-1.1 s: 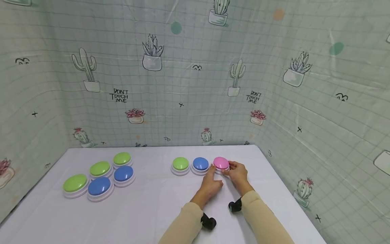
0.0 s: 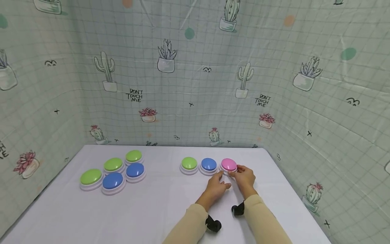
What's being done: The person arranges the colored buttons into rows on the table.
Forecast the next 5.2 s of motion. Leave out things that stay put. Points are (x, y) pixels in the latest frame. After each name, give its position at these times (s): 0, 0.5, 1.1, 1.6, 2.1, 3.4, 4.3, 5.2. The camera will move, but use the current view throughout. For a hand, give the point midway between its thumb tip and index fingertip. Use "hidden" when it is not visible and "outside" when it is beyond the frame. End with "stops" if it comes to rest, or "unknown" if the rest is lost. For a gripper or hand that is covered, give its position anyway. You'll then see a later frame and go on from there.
blue button with white base: (113, 182) (113, 182) (113, 182) (113, 182) (110, 177) (127, 187) (143, 185) (181, 182)
left hand: (227, 176) (216, 180) (171, 176) (128, 168) (113, 174) (126, 187) (142, 185) (176, 183)
right hand: (235, 168) (235, 168) (226, 163) (178, 164) (144, 173) (134, 183) (150, 183) (186, 181)

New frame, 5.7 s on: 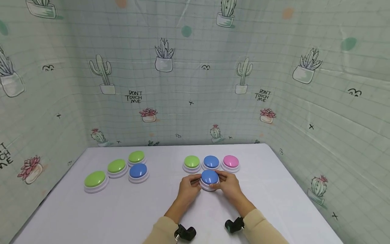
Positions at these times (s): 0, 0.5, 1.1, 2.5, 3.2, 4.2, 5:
blue button with white base: (210, 179) (228, 178) (245, 177) (248, 164) (249, 162) stops
left hand: (203, 181) (221, 182) (238, 182) (244, 174) (247, 174) (246, 174) (244, 176)
right hand: (214, 177) (232, 177) (248, 176) (253, 164) stops

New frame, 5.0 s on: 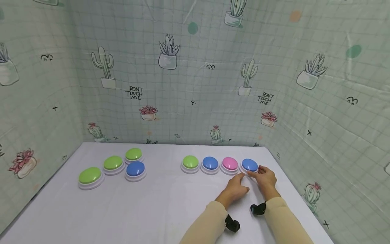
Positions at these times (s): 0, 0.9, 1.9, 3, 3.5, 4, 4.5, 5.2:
blue button with white base: (135, 170) (135, 170) (135, 170) (136, 168) (136, 168) (136, 169) (138, 173) (149, 178)
left hand: (247, 180) (199, 179) (131, 166) (134, 168) (134, 169) (133, 170) (136, 173) (146, 178)
right hand: (255, 168) (240, 152) (151, 162) (143, 166) (143, 167) (142, 168) (145, 171) (154, 176)

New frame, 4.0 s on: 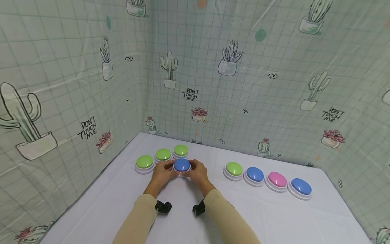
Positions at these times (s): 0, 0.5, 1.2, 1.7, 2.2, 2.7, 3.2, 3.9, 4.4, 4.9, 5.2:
blue button with white base: (182, 166) (183, 170) (193, 178) (210, 183) (226, 188) (234, 190) stops
left hand: (179, 166) (181, 170) (190, 177) (206, 182) (222, 186) (230, 189) (232, 190) (229, 188) (229, 187) (227, 186) (218, 183)
right hand: (187, 166) (189, 170) (198, 177) (215, 183) (230, 187) (239, 190) (241, 191) (241, 191) (240, 191) (239, 188) (230, 179)

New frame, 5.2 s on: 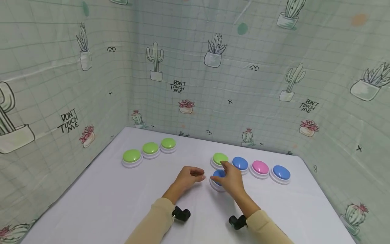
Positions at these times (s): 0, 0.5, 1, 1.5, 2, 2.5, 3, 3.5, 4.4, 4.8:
green button with white base: (132, 157) (132, 157) (132, 157) (135, 160) (147, 167) (159, 171) (167, 172) (174, 173) (192, 174) (205, 173)
left hand: (206, 173) (158, 155) (133, 153) (136, 159) (148, 167) (158, 171) (165, 171) (174, 172) (190, 173) (202, 172)
right hand: (217, 169) (175, 170) (168, 172) (168, 171) (168, 170) (170, 170) (174, 171) (181, 173) (197, 173) (210, 172)

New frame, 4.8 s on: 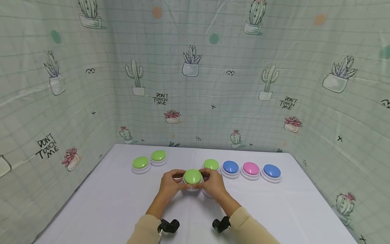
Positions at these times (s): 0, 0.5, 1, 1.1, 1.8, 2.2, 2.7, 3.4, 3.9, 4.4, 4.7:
green button with white base: (193, 178) (207, 177) (220, 177) (222, 177) (235, 183) stops
left hand: (190, 177) (204, 175) (218, 176) (219, 177) (233, 182) (232, 183) (232, 184) (232, 183) (230, 183) (229, 183) (219, 173)
right hand: (197, 177) (212, 176) (226, 177) (227, 177) (240, 183) (240, 184) (238, 184) (239, 185) (238, 185) (238, 185) (236, 177)

